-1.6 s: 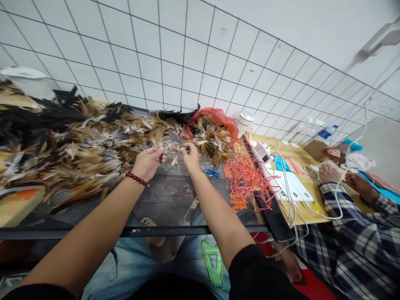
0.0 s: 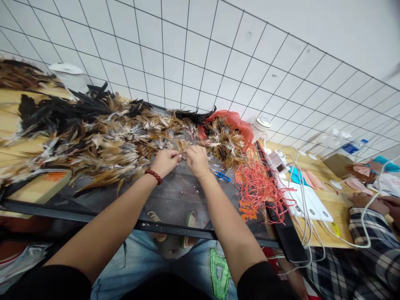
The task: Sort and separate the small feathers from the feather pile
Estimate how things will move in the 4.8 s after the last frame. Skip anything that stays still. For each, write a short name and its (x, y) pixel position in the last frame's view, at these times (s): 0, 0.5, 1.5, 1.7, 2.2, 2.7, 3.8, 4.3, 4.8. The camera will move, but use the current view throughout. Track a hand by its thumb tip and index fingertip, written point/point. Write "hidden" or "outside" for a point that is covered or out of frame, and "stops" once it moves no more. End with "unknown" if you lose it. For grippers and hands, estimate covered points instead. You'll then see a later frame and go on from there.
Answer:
left hand: (182, 157)/(182, 161) (168, 142)/(168, 144) (181, 155)/(181, 159) (181, 151)/(181, 154) (179, 152)/(179, 154) (180, 152)/(180, 154) (187, 158)/(187, 161) (181, 152)/(181, 153) (173, 143)/(173, 146)
right hand: (184, 154)/(181, 154) (182, 159)/(183, 160) (185, 154)/(185, 154) (186, 154)/(185, 153) (185, 154)/(184, 153) (185, 154)/(185, 154) (184, 150)/(183, 154) (176, 156)/(185, 139) (193, 162)/(192, 163)

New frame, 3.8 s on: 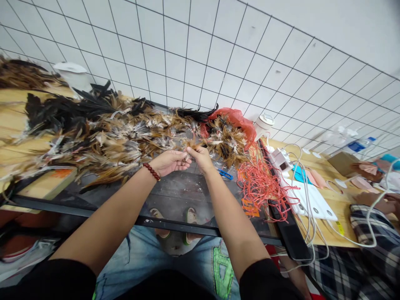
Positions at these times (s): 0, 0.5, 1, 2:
left hand: (189, 156)/(190, 159) (184, 149)/(183, 151) (175, 141)/(175, 144) (185, 147)/(183, 151)
right hand: (186, 147)/(186, 151) (179, 153)/(187, 137) (195, 160)/(195, 160) (190, 147)/(189, 148)

